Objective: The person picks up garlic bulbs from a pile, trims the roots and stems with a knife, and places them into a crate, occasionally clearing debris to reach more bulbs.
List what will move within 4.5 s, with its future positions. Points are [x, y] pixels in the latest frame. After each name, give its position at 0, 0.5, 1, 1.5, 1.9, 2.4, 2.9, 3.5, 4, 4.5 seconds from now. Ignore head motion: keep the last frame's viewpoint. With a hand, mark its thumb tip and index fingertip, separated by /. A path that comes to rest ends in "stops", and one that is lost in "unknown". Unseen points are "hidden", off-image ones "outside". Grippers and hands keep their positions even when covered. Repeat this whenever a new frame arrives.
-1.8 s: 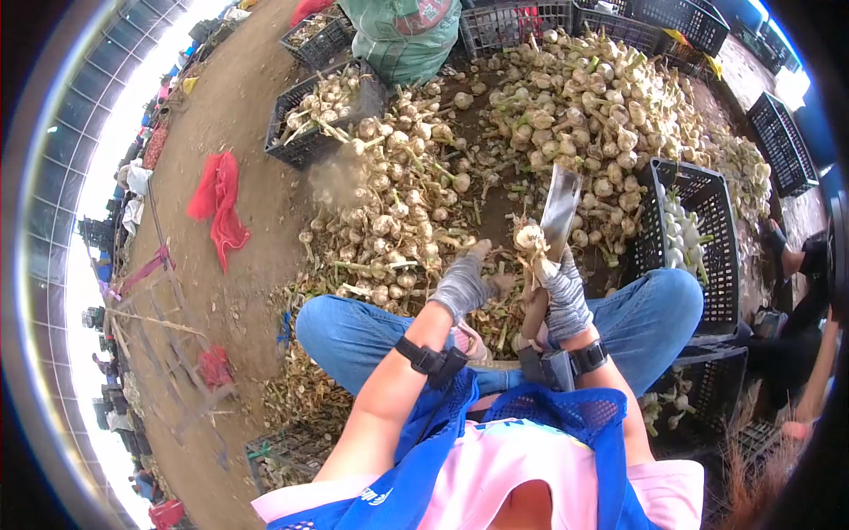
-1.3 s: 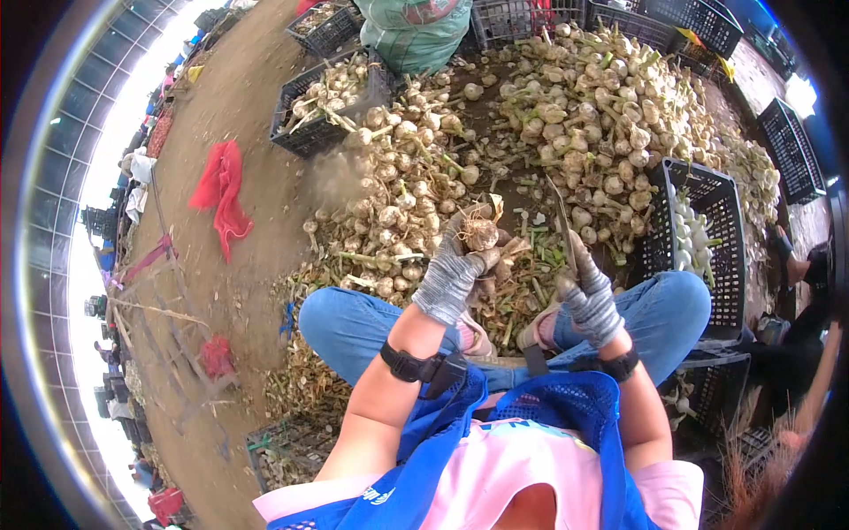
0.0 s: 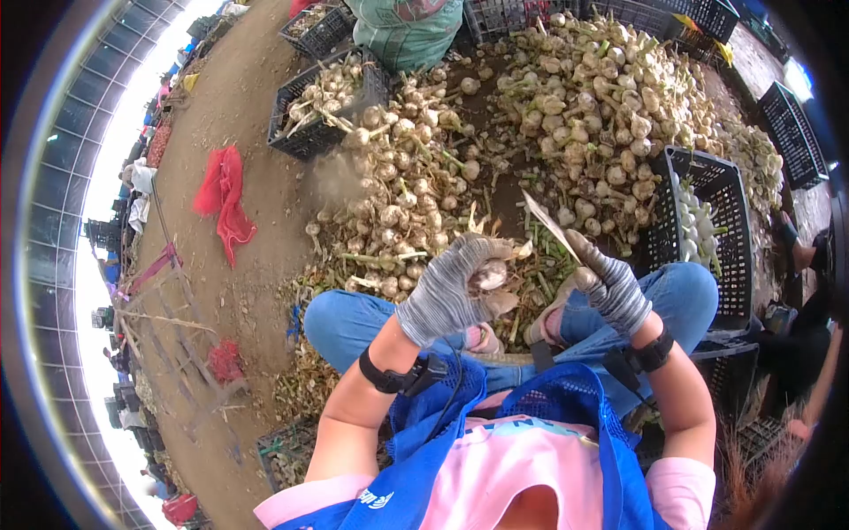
wide-bladed knife: [554, 229] [516, 263] [537, 242] [536, 225] [531, 216] [532, 219] [551, 194] [544, 193] [474, 306] [502, 297]
garlic bulb: hidden hidden [469, 169] [469, 169] [469, 169] [474, 156] [501, 196] [498, 252] [501, 271] [474, 248]
left hand: [512, 289]/[506, 257] [507, 291]/[500, 279] [455, 226]/[454, 221] [515, 176]/[504, 160] [527, 83]/[517, 78] [490, 171]/[482, 162] [484, 208]/[479, 199] [514, 277]/[504, 228] [517, 316]/[508, 253] [519, 308]/[529, 284]
right hand: [579, 272]/[572, 237] [551, 298]/[535, 272] [547, 264]/[545, 247] [544, 240]/[541, 236] [540, 229]/[538, 228] [539, 231]/[537, 226] [546, 221]/[553, 202] [538, 283]/[555, 216] [516, 348]/[492, 304] [549, 325]/[529, 302]

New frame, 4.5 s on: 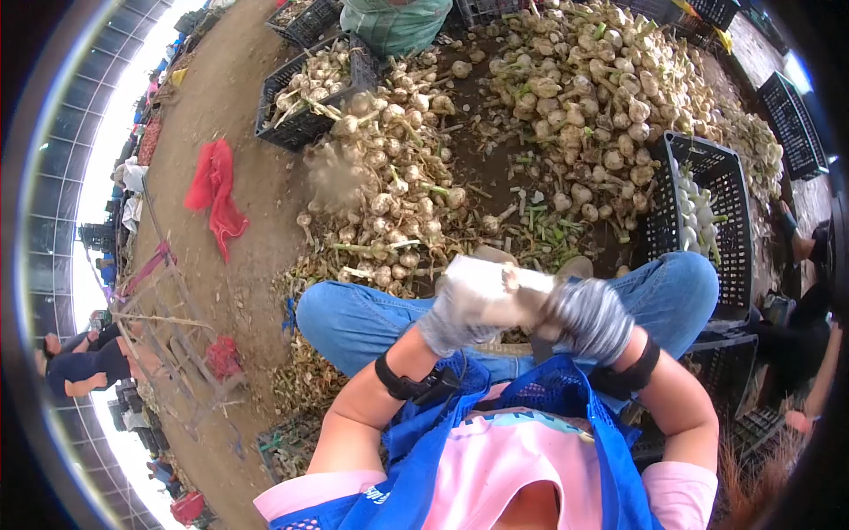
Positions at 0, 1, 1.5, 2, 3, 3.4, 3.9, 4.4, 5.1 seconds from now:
wide-bladed knife: [496, 291] [535, 249] [545, 228] [530, 237] [484, 295] [560, 215] [507, 248] [526, 246] [523, 221]
garlic bulb: [466, 239] [433, 211] hidden hidden hidden hidden hidden hidden hidden
garlic bulb: [490, 223] [490, 223] [492, 218] [496, 211] [502, 259] [484, 280] [481, 284] [432, 230] [549, 56]
left hand: [514, 303]/[525, 280] [410, 192]/[426, 199] [494, 230]/[492, 213] [508, 206]/[500, 192] [507, 291]/[508, 244] [512, 300]/[491, 241] [498, 300]/[486, 278] [425, 193]/[429, 204] [459, 206]/[463, 188]
right hand: [546, 320]/[525, 296] [543, 269]/[539, 254] [556, 249]/[547, 247] [542, 266]/[535, 246] [524, 332]/[501, 285] [574, 266]/[565, 238] [547, 291]/[528, 258] [544, 274]/[537, 256] [539, 243]/[534, 230]

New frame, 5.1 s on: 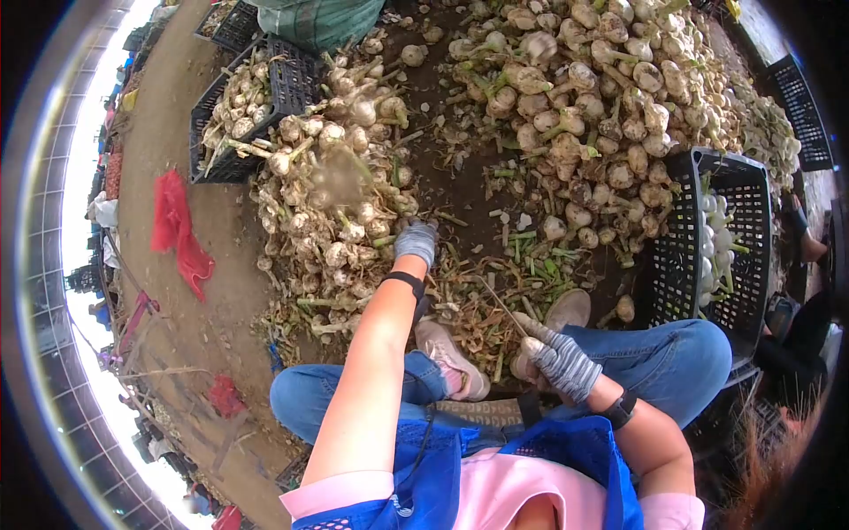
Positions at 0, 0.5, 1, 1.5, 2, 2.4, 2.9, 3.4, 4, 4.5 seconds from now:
wide-bladed knife: [505, 309] [469, 396] [422, 485] [511, 386] [514, 333] [507, 327] [502, 316] [417, 442] [435, 480] [473, 445]
garlic bulb with green stem: [431, 276] [445, 342] [449, 426] [451, 449] [379, 391] [621, 55] [621, 55] hidden hidden hidden
garlic bulb: hidden hidden hidden hidden hidden hidden [326, 262] [371, 517] outside [423, 528]
left hand: [427, 247]/[431, 219] [462, 387]/[443, 308] [467, 484]/[445, 427] [460, 504]/[457, 472] [344, 362]/[354, 388] [430, 206]/[402, 165] [336, 270]/[332, 240] [426, 437]/[406, 370] [455, 470]/[437, 436] [453, 493]/[443, 472]
right hand: [525, 345]/[519, 315] [511, 434]/[499, 396] [477, 496]/[444, 489] [546, 434]/[534, 392] [534, 367]/[524, 345] [523, 351]/[518, 328] [521, 339]/[513, 318] [472, 471]/[449, 445] [485, 490]/[457, 481] [518, 487]/[503, 436]

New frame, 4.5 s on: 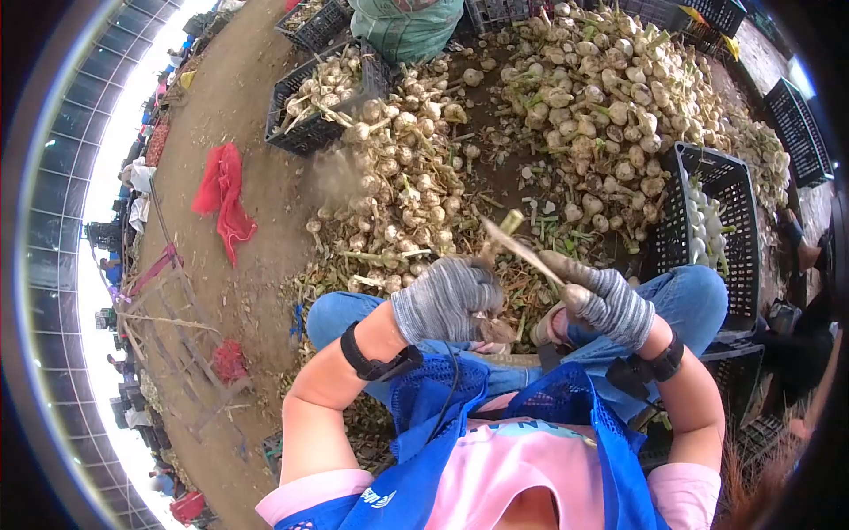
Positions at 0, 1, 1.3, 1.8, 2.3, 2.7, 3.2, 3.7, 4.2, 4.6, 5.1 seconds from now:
wide-bladed knife: [525, 254] [537, 241] [538, 236] [481, 266] [483, 298] [553, 228] [528, 251] [547, 251] [539, 242] [539, 234] [511, 257]
garlic bulb: [488, 305] [471, 88] stops
garlic bulb: hidden hidden [432, 215] [477, 227] [494, 260] [491, 280] [484, 306] [394, 207] hidden hidden hidden
garlic bulb: hidden hidden hidden hidden hidden hidden hidden hidden hidden [450, 262] [496, 233]
left hand: [500, 336]/[493, 310] [438, 223]/[441, 209] [437, 228]/[428, 206] [489, 264]/[483, 206] [507, 304]/[501, 239] [506, 318]/[502, 247] [499, 329]/[496, 306] [408, 205]/[403, 197] [437, 246]/[412, 234] [436, 240]/[418, 234] [489, 224]/[499, 207]
right hand: [565, 293]/[546, 261] [555, 254]/[549, 246] [557, 256]/[552, 243] [526, 306]/[508, 257] [520, 335]/[503, 282] [581, 267]/[573, 236] [568, 292]/[549, 257] [573, 276]/[563, 262] [560, 259]/[553, 249] [560, 257]/[553, 248] [546, 300]/[535, 253]

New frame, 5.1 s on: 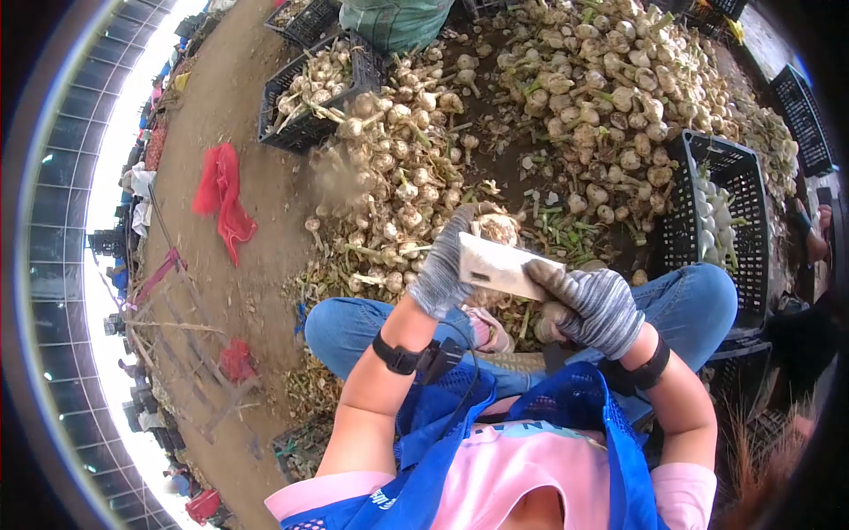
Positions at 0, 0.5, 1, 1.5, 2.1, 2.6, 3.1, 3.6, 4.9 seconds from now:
wide-bladed knife: [507, 266] [490, 309] [542, 251] [559, 263] [544, 245] [534, 232] [459, 292] [504, 283] [540, 237]
garlic bulb: [495, 232] [502, 262] [490, 305] [430, 235] [599, 36] hidden hidden hidden hidden
garlic bulb: hidden hidden hidden hidden hidden [413, 177] [487, 243] [498, 300] [563, 72]
left hand: [484, 228]/[495, 208] [515, 307]/[509, 253] [501, 332]/[494, 299] [441, 225]/[436, 227] [435, 150]/[430, 137] [430, 191]/[416, 172] [497, 282]/[494, 218] [518, 314]/[511, 273] [421, 97]/[411, 91]
right hand: [545, 311]/[532, 262] [533, 343]/[514, 300] [582, 302]/[566, 263] [574, 285]/[567, 268] [557, 255]/[549, 262] [553, 257]/[549, 238] [515, 329]/[486, 280] [547, 320]/[529, 282] [563, 261]/[556, 249]

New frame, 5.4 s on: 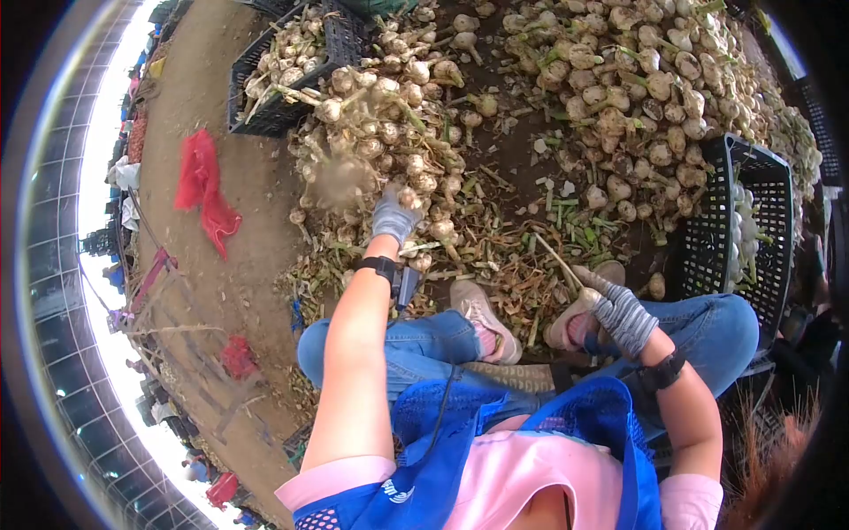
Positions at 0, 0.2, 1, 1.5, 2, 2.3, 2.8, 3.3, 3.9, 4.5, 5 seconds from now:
wide-bladed knife: [560, 264] [560, 260] [504, 446] [627, 253] [546, 337] [562, 281] [563, 263] [568, 266] [577, 245] [506, 364] [495, 408]
garlic bulb: [409, 199] [424, 189] [527, 389] [508, 391] [484, 394] [392, 250] hidden hidden hidden hidden hidden
garlic bulb: hidden hidden hidden hidden hidden hidden [446, 226] [504, 240] [521, 247] [516, 334] [521, 393]
left hand: [420, 213]/[395, 187] [451, 216]/[420, 164] [534, 412]/[545, 369] [518, 415]/[507, 365] [501, 427]/[485, 424] [382, 202]/[389, 210] [455, 241]/[433, 222] [465, 253]/[460, 235] [524, 254]/[517, 224] [518, 345]/[510, 285] [523, 403]/[531, 362]
right hand: [585, 298]/[579, 271] [584, 310]/[582, 268] [547, 454]/[531, 447] [633, 311]/[648, 266] [584, 378]/[568, 340] [583, 306]/[573, 282] [583, 289]/[574, 266] [591, 303]/[583, 277] [597, 284]/[590, 259] [549, 404]/[536, 361] [540, 431]/[528, 400]

